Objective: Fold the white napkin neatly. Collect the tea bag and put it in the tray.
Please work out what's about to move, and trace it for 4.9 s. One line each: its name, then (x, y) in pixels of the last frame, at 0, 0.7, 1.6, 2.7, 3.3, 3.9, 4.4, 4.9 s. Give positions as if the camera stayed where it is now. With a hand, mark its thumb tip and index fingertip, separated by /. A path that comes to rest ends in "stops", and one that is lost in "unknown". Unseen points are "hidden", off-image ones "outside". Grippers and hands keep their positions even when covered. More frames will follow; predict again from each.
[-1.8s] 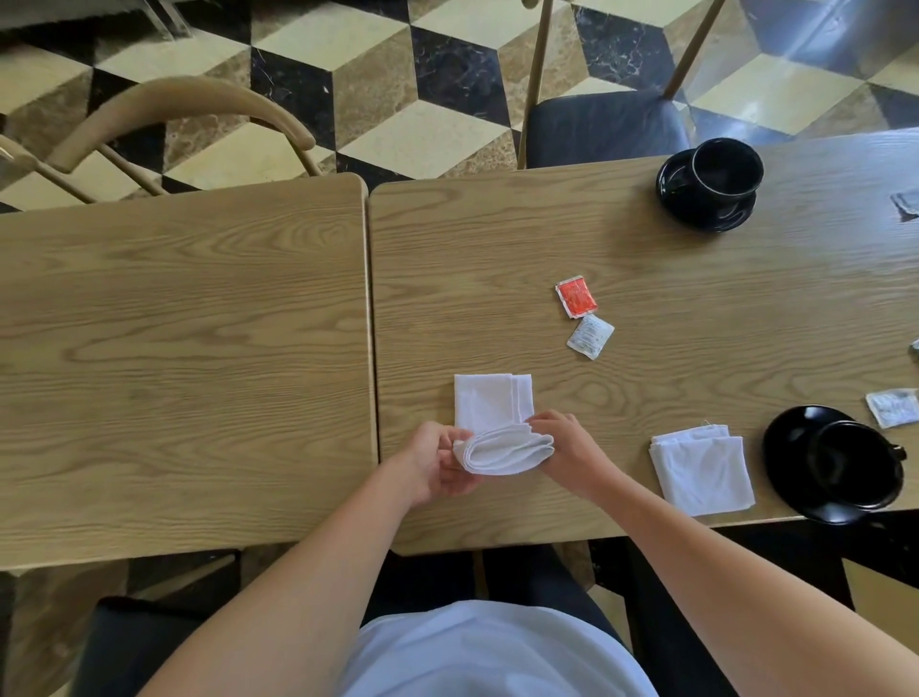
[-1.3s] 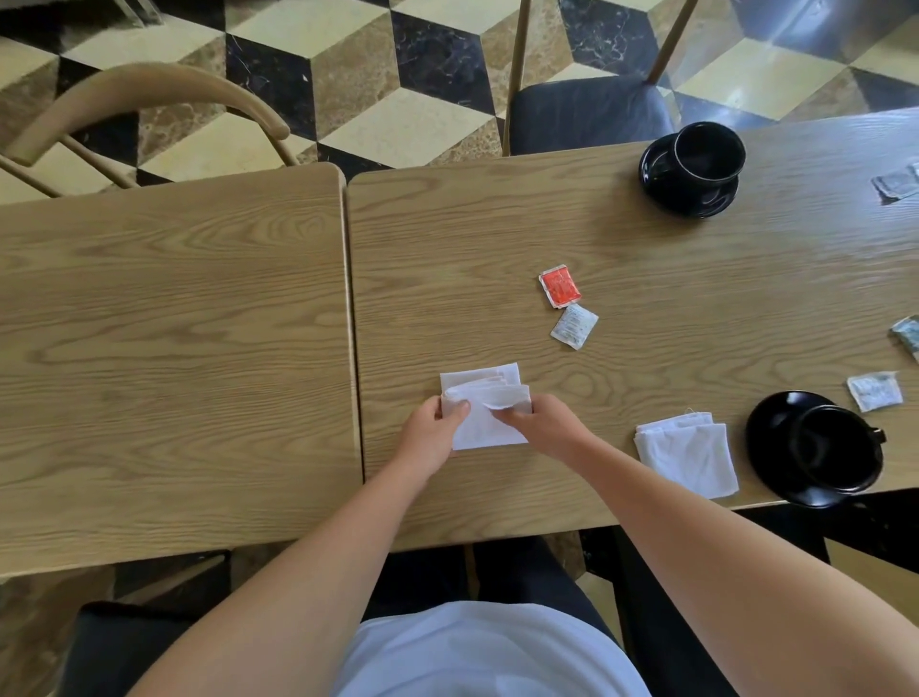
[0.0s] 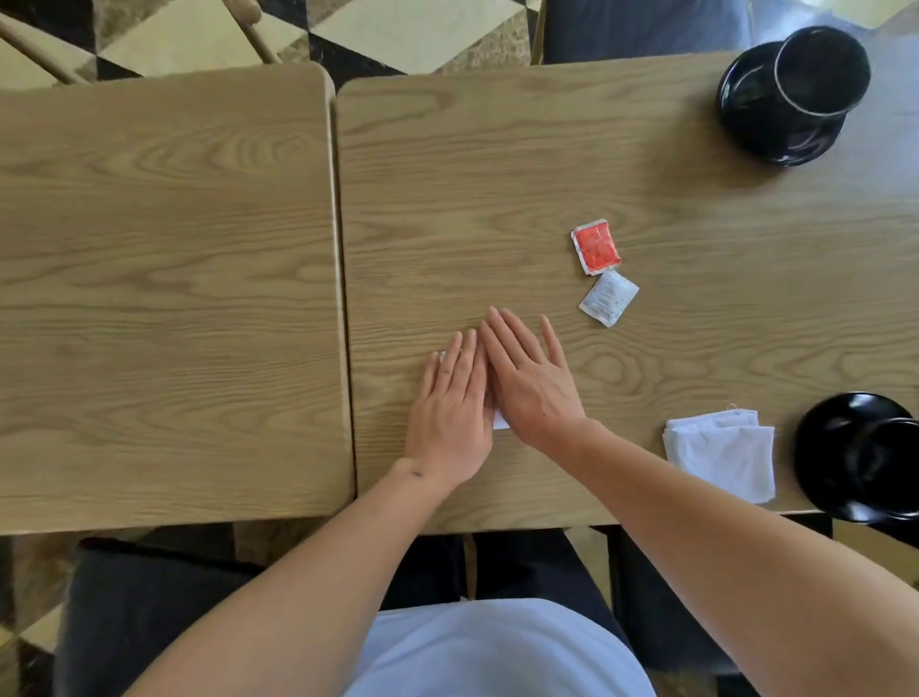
white cloth napkin: (491, 400) (491, 397) (519, 386) outside outside (912, 94) (906, 106) (906, 106)
left hand: (486, 392)/(474, 346) (487, 391)/(476, 342) (504, 409)/(512, 383) (896, 145)/(911, 122) (909, 122)/outside (881, 123)/(887, 75) (778, 228)/(796, 209) (600, 237)/(556, 267)
right hand: (493, 372)/(489, 327) (488, 360)/(482, 322) (538, 399)/(522, 420) outside outside (908, 112)/(916, 80) (858, 205)/(865, 192) (597, 307)/(635, 297)

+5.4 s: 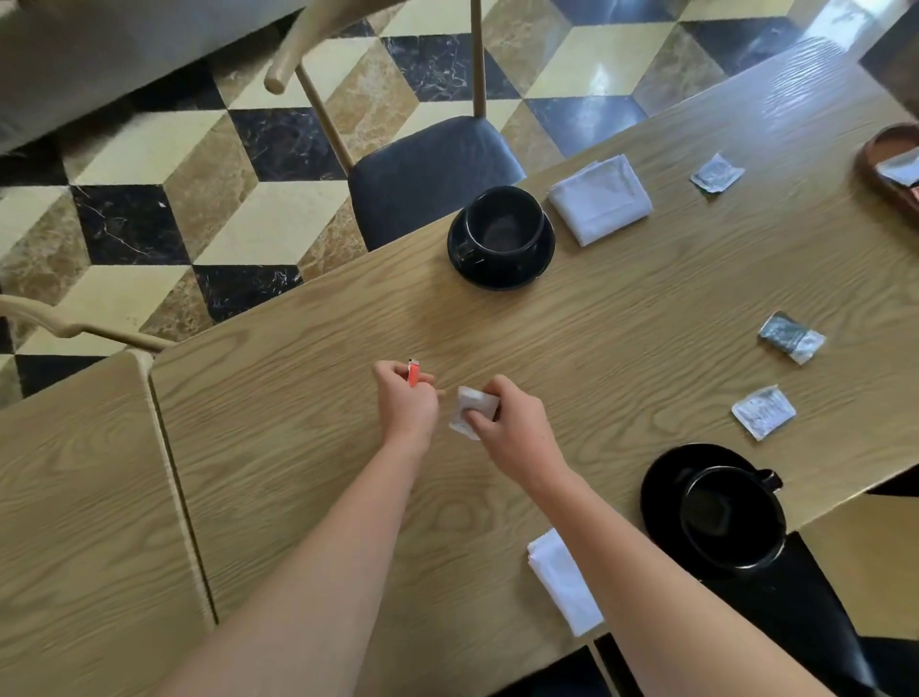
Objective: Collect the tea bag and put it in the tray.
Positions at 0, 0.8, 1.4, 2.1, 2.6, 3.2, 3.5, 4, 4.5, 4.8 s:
white tea bag: (472, 411) (605, 618) outside outside outside outside outside (841, 464) (788, 432) (759, 414)
white tea bag: (764, 411) (764, 411) (764, 411) (764, 411) (764, 411) (764, 411) (764, 411) (764, 411) (748, 407) (776, 378)
left hand: (416, 393)/(416, 374) (648, 382)/(637, 435) outside outside outside outside outside (871, 441)/(882, 439) (757, 401)/(747, 429) (780, 384)/(790, 398)
right hand: (471, 414)/(483, 411) (618, 423)/(644, 419) outside outside outside outside outside outside (787, 335)/(801, 322) (803, 336)/(815, 334)

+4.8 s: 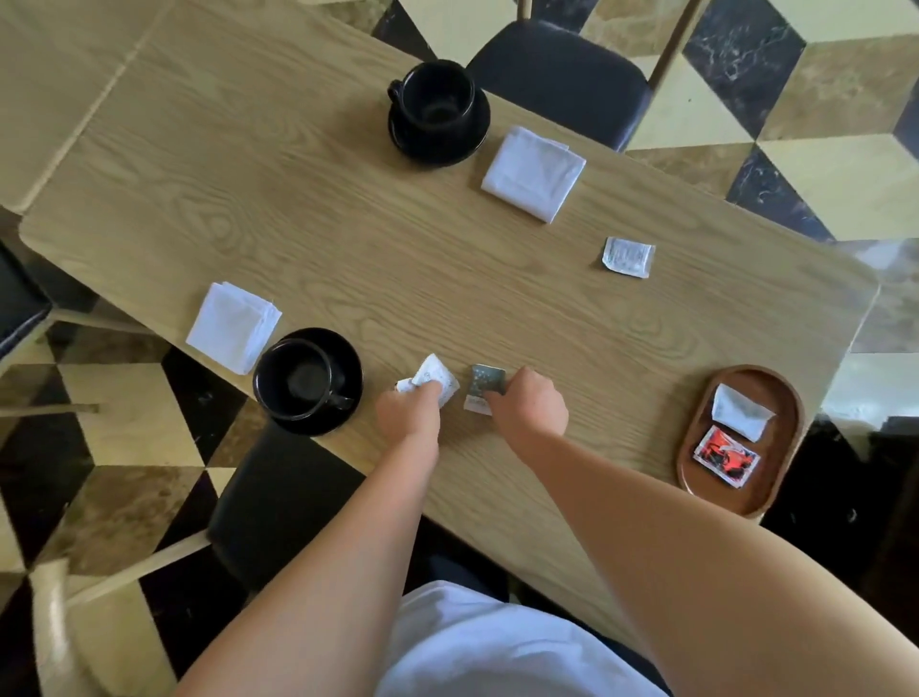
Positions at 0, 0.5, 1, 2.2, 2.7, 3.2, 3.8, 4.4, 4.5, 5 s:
white tea bag: (406, 387) (442, 387) hidden hidden hidden hidden hidden hidden hidden hidden
white tea bag: (437, 379) (474, 391) (557, 373) hidden hidden hidden hidden hidden hidden hidden
green and white tea bag: (485, 388) (523, 360) (584, 376) (580, 303) (638, 351) (768, 413) (757, 397) (754, 389) (777, 379) (739, 403)
white tea bag: (627, 257) (627, 257) (627, 257) (624, 280) (681, 359) (759, 436) (763, 399) (774, 404) (797, 399) (755, 412)
left hand: (434, 386)/(422, 394) (480, 397)/(467, 397) (570, 346)/(590, 358) (595, 284)/(586, 286) (649, 334)/(661, 329) (751, 405)/(751, 403) (750, 387)/(756, 374) (748, 401)/(746, 390) (745, 441)/(749, 428) (754, 446)/(734, 407)
right hand: (500, 395)/(508, 405) (528, 373)/(546, 372) (586, 384)/(590, 391) (620, 278)/(636, 270) (683, 346)/(693, 351) (763, 426)/(765, 426) (754, 396)/(758, 380) (773, 399)/(784, 396) (793, 392)/(803, 386) (756, 409)/(759, 380)

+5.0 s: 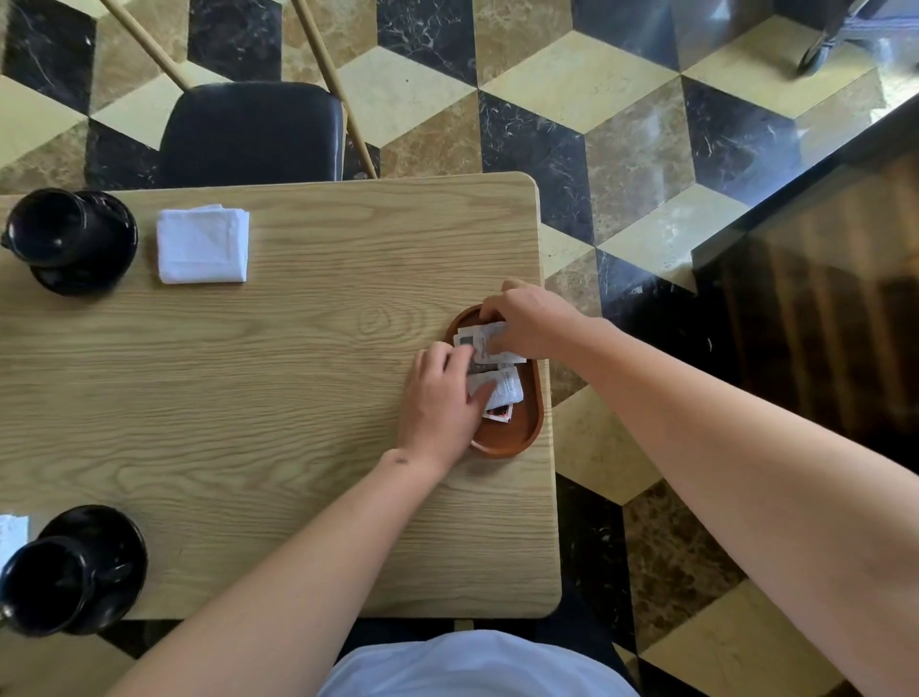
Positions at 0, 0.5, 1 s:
left hand: (492, 378)/(468, 352) (444, 360)/(443, 326) (453, 356)/(467, 357)
right hand: (489, 341)/(484, 314) (537, 357)/(535, 328) (523, 343)/(521, 327)

